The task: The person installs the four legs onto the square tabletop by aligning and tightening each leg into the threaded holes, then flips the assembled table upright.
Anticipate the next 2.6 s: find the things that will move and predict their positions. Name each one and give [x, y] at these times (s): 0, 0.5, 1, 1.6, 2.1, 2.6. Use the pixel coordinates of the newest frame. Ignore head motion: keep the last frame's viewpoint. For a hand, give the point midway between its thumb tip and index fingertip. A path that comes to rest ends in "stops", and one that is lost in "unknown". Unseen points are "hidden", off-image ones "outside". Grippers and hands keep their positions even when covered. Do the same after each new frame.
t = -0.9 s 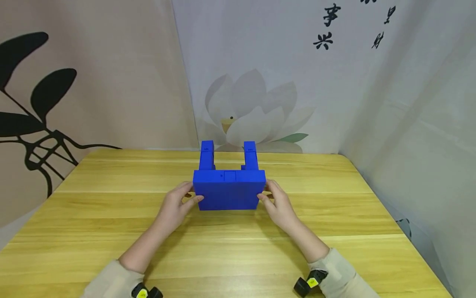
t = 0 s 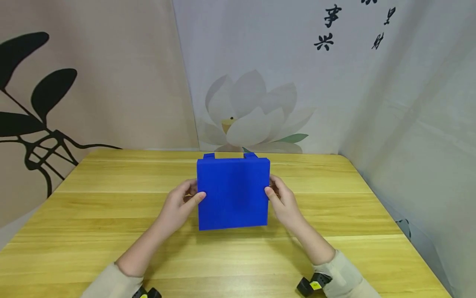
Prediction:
left hand: [200, 188] [197, 180] [195, 173] [196, 169] stops
right hand: [261, 182] [263, 177] [261, 171] [258, 167] stops

